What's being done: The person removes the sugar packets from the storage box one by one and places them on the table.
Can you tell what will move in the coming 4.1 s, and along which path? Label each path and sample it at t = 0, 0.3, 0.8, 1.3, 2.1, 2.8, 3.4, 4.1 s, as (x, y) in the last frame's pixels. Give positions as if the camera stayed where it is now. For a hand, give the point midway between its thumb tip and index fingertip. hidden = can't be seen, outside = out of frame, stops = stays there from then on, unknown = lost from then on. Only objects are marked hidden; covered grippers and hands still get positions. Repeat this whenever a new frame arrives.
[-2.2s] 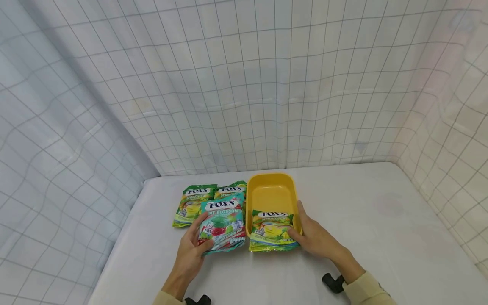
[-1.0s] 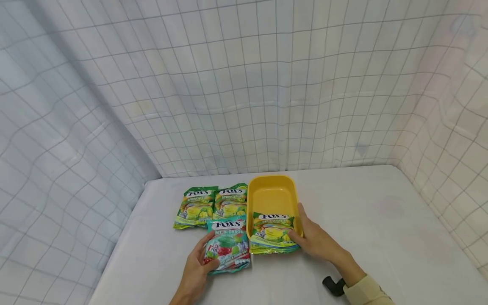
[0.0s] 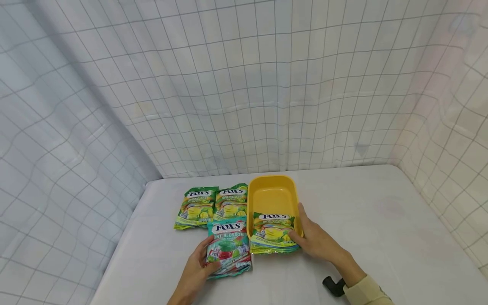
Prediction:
teal Fox's candy packet: (230, 248) (229, 249) (219, 240) stops
left hand: (211, 248) (209, 248) (205, 234) (215, 221) (225, 213) (239, 215) (248, 217) (254, 215)

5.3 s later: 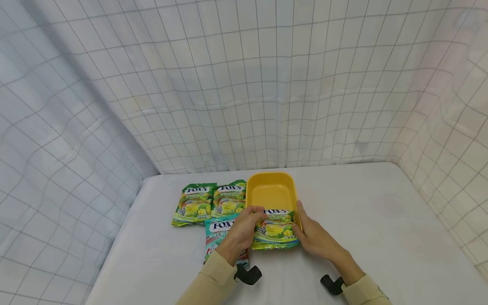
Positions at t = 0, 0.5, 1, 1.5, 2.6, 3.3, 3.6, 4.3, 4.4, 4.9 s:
green and yellow Fox's candy packet: (275, 229) (275, 227) (275, 223) (275, 224) (269, 221) (258, 220) (250, 221) (226, 224) (221, 225) (203, 231)
left hand: (258, 212) (257, 209) (256, 210) (258, 212) (250, 213) (239, 213) (231, 214) (206, 217) (203, 218) (183, 225)

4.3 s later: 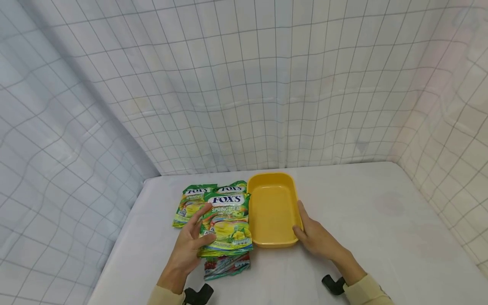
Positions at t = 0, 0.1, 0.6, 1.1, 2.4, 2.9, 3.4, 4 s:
green and yellow Fox's candy packet: (226, 225) (222, 225) (203, 232) (187, 239) (182, 254) stops
left hand: (207, 218) (203, 219) (184, 226) (168, 233) (163, 248) (166, 249) (165, 248) (162, 235)

